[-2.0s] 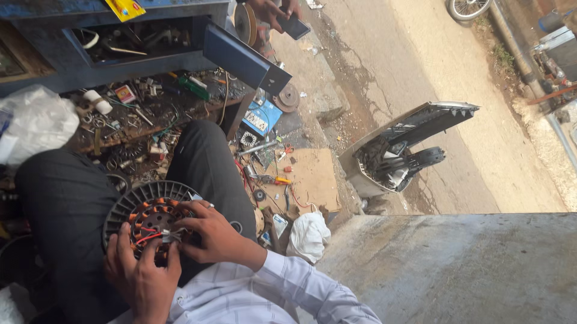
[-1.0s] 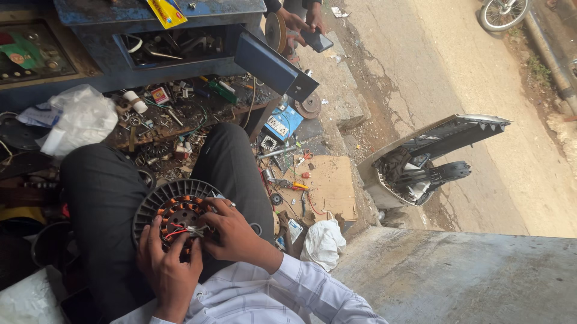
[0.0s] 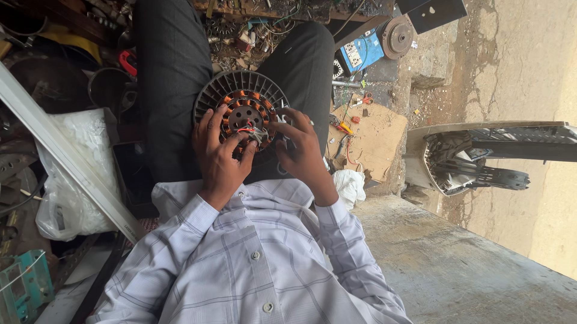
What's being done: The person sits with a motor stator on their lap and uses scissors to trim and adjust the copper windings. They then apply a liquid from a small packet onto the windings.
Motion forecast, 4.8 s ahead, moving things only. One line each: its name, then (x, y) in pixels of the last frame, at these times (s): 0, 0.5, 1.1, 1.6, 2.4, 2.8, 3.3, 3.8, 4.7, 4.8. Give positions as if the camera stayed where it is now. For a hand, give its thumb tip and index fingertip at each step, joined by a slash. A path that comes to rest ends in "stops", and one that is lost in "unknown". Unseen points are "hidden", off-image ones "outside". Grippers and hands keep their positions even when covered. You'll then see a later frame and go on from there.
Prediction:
motor stator with copper windings: (245, 119) (244, 119) (244, 118) (245, 119) (265, 138) (280, 161) (281, 158) (263, 164) stops
left hand: (254, 146)/(245, 140) (254, 148)/(248, 139) (256, 145)/(250, 137) (243, 136)/(236, 128) (277, 154)/(270, 133) (301, 197)/(290, 169) (298, 192)/(287, 166) stops
right hand: (281, 145)/(269, 128) (268, 145)/(258, 128) (267, 146)/(256, 127) (258, 142)/(262, 132) (279, 155)/(288, 138) (311, 164)/(299, 139) (294, 159)/(307, 138) (293, 188)/(297, 159) (286, 184)/(286, 157) (284, 182)/(286, 157)

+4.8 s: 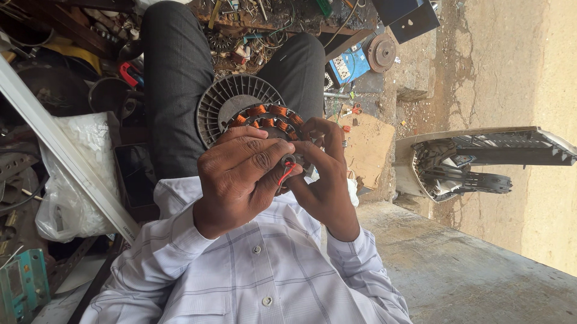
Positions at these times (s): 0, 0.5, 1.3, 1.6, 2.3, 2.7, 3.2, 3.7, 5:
motor stator with copper windings: (268, 144) (268, 145) (271, 149) (269, 148) (268, 147) (269, 146) (267, 153) (276, 160) (293, 143)
left hand: (298, 169)/(292, 144) (299, 170)/(290, 143) (297, 177)/(281, 147) (294, 174)/(279, 144) (290, 166)/(275, 141) (288, 165)/(274, 141) (278, 156)/(261, 134) (248, 121)/(254, 115) (270, 121)/(309, 129)
right hand: (286, 167)/(287, 144) (287, 172)/(288, 145) (277, 157)/(285, 149) (275, 158)/(280, 159) (271, 159)/(283, 148) (278, 159)/(284, 151) (286, 169)/(287, 162) (295, 177)/(294, 174) (299, 140)/(300, 142)

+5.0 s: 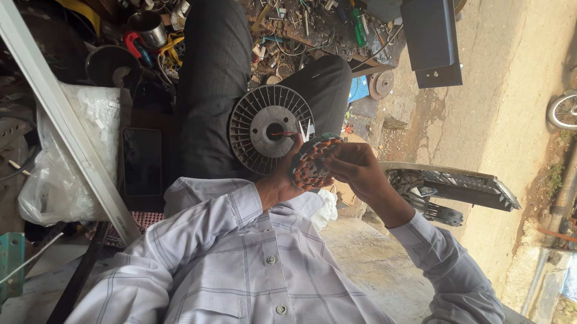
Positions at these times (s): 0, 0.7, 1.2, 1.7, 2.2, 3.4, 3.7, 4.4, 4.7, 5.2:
motor stator with copper windings: (316, 162) (272, 129) (273, 136) (271, 138) (270, 140) (276, 137) (277, 135) (274, 143) (269, 143) (273, 131)
left hand: (295, 134)/(330, 149) (248, 159)/(253, 152) (272, 119)/(274, 114) (270, 118)/(271, 113) (270, 118)/(269, 114) (279, 120)/(276, 121) (278, 121)/(274, 121) (268, 124)/(268, 112) (264, 123)/(263, 115) (273, 111)/(269, 109)
right hand: (327, 162)/(328, 164) (276, 117)/(279, 122) (275, 122)/(275, 123) (277, 120)/(277, 124) (281, 125)/(282, 123) (295, 134)/(297, 127) (297, 135)/(297, 135) (282, 121)/(284, 112) (280, 122)/(281, 114) (281, 117)/(281, 117)

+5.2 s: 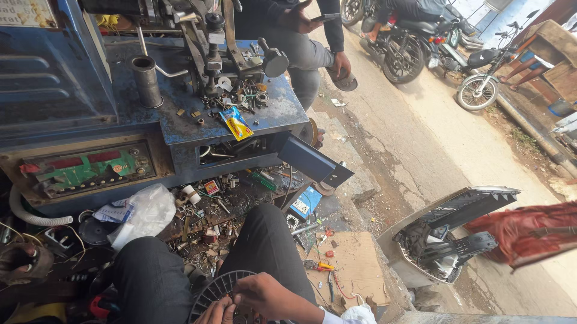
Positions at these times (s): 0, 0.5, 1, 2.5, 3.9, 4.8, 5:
motor stator with copper windings: (242, 313) (241, 317) (241, 315) (238, 323) stops
left hand: (235, 291)/(231, 290) (228, 299)/(227, 295) (228, 298)/(227, 295) (219, 323)/(224, 310) outside (227, 316)/(212, 283) (228, 315)/(226, 305)
right hand: (237, 300)/(238, 299) (235, 299)/(238, 298) (235, 298)/(238, 297) (240, 295)/(246, 291) (245, 309)/(241, 307) (250, 319)/(245, 311) (249, 321)/(236, 310)

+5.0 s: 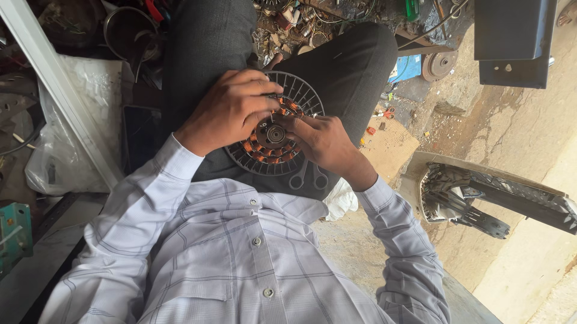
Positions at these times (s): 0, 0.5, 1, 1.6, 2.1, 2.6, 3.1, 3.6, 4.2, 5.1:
left hand: (271, 118)/(275, 109) (297, 79)/(302, 75) (267, 118)/(283, 70) (265, 120)/(278, 56) (265, 117)/(275, 63) (268, 112)/(273, 70) (270, 111)/(276, 75) (270, 110)/(277, 78) (275, 110)/(277, 79) (277, 112)/(279, 79)
right hand: (286, 138)/(281, 121) (286, 139)/(281, 119) (286, 139)/(284, 125) (295, 86)/(298, 81) (296, 114)/(293, 103) (286, 108)/(277, 105) (287, 104)/(294, 93) (295, 109)/(290, 100) (294, 114)/(286, 105) (298, 111)/(298, 110)

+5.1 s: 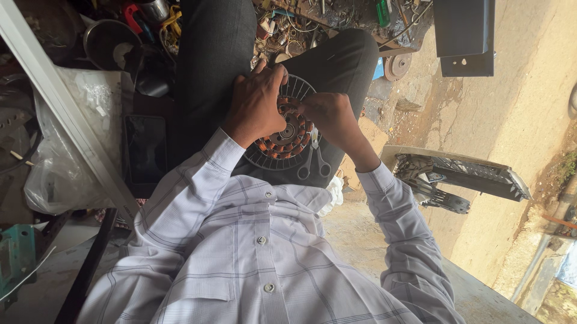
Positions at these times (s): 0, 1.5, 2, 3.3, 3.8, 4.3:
left hand: (279, 111)/(282, 80) (272, 109)/(281, 83) (274, 115)/(278, 85) (276, 116)/(279, 87) (271, 117)/(287, 88) (274, 116)/(278, 62)
right hand: (302, 107)/(301, 107) (333, 88)/(334, 86) (299, 107)/(304, 103) (312, 120)/(312, 116) (293, 100)/(298, 91) (306, 119)/(311, 115)

